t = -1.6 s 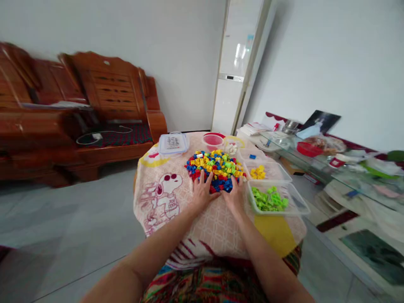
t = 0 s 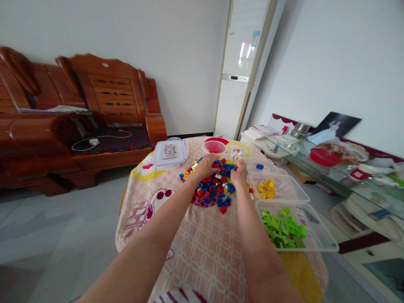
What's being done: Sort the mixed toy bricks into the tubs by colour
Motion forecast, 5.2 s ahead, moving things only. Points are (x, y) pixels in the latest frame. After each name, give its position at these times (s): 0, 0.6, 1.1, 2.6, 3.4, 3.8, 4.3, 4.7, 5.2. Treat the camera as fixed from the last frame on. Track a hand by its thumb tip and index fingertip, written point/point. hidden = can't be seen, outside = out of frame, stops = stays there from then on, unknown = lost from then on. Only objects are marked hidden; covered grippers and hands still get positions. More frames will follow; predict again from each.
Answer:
pile of mixed toy bricks: (216, 182) (217, 180) (218, 177) (217, 171) stops
small blue toy brick: hidden hidden hidden hidden hidden hidden (238, 166) (226, 159) (226, 161)
left hand: (218, 170)/(221, 158) (217, 206)/(213, 186) (221, 195)/(227, 187) (213, 159)/(216, 158) (213, 161)/(216, 160) (214, 161)/(218, 160) (215, 159)/(218, 157) (227, 160)/(226, 160) (226, 161)/(226, 160)
right hand: (233, 171)/(231, 159) (223, 211)/(225, 195) (228, 194)/(224, 186) (242, 161)/(242, 161) (242, 165)/(239, 161) (240, 168)/(236, 164) (238, 167)/(237, 165) (227, 160)/(227, 158) (225, 163)/(225, 158)

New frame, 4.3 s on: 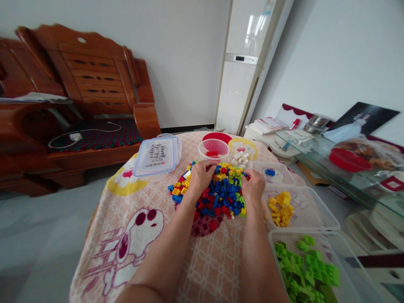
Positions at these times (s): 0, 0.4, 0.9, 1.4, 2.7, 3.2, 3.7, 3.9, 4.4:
small blue toy brick: (244, 174) (229, 168) (229, 171) (228, 171) hidden hidden hidden hidden hidden
small red toy brick: hidden hidden hidden hidden hidden hidden (223, 170) (217, 163) hidden
left hand: (214, 166)/(219, 164) (230, 171)/(229, 169) (230, 172)/(230, 169) (228, 172)/(228, 169) (209, 167)/(210, 170) (213, 162)/(215, 154) (224, 171)/(225, 166) (219, 168)/(221, 160) (212, 158)/(208, 148)
right hand: (244, 176)/(242, 173) (230, 170)/(230, 166) (228, 174)/(228, 165) (231, 172)/(229, 167) (255, 172)/(256, 165) (252, 172)/(252, 166) (251, 171)/(250, 166) (252, 171)/(249, 166) (247, 170)/(245, 166)

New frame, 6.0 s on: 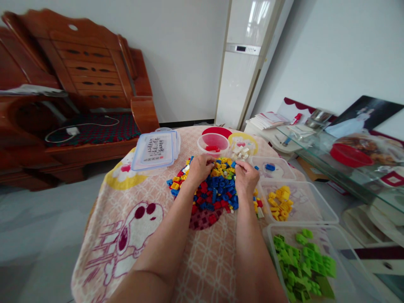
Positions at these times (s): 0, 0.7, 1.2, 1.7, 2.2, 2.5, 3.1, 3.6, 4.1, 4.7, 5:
small blue toy brick: (237, 164) (255, 170) (268, 174) (268, 174) (268, 174) (268, 174) (268, 174) (268, 174) (268, 174) (268, 174) hidden
small blue toy brick: hidden hidden hidden (215, 178) (244, 161) hidden hidden hidden hidden hidden hidden
left hand: (212, 165)/(217, 162) (211, 165)/(216, 161) (211, 165)/(216, 161) (211, 165)/(216, 161) (211, 165)/(216, 161) (212, 165)/(216, 162) (219, 169)/(224, 166) (210, 158)/(214, 155) (200, 161)/(203, 158) (203, 163)/(205, 164) (205, 171)/(208, 170)
right hand: (238, 166)/(234, 162) (256, 167)/(257, 160) (220, 171)/(218, 170) (213, 182)/(210, 180) (240, 163)/(241, 159) (263, 167)/(275, 162) (249, 165)/(247, 160) (220, 170)/(220, 165) (224, 170)/(221, 171) (241, 165)/(239, 165) (263, 169)/(264, 163)

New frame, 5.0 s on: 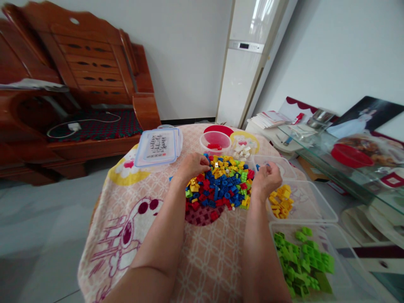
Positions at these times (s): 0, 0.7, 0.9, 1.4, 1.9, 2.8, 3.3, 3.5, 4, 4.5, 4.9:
small red toy brick: hidden hidden hidden hidden hidden (202, 176) (210, 152) hidden hidden hidden hidden
left hand: (207, 169)/(210, 168) (208, 158)/(210, 155) (210, 151)/(208, 145) (203, 160)/(205, 157) (199, 181)/(206, 174) (198, 174)/(203, 176) (208, 153)/(210, 151) (210, 152)/(209, 143) (207, 179)/(207, 173) (202, 186)/(206, 180) (211, 152)/(212, 151)
right hand: (264, 167)/(266, 161) (255, 168)/(253, 163) stops

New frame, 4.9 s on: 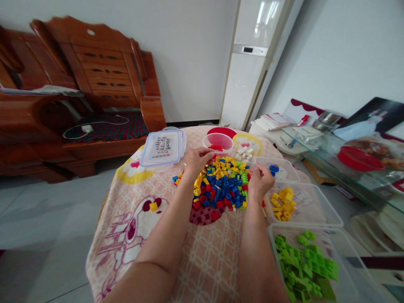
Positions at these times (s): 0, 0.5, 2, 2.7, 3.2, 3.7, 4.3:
left hand: (213, 153)/(214, 152) (206, 152)/(207, 146) (197, 154)/(199, 152) (199, 155)/(201, 154) (200, 155)/(202, 154) stops
right hand: (256, 170)/(253, 164) (260, 170)/(257, 164) (222, 174)/(219, 168) (219, 183)/(218, 181) (225, 174)/(227, 170) (258, 168)/(262, 162) (233, 182)/(234, 183)

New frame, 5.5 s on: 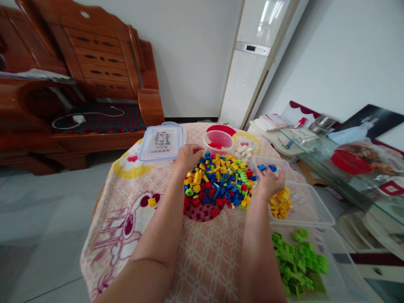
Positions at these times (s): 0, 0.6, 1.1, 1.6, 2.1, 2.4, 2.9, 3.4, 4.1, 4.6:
right hand: (270, 169)/(281, 167) (297, 148)/(303, 137) unknown

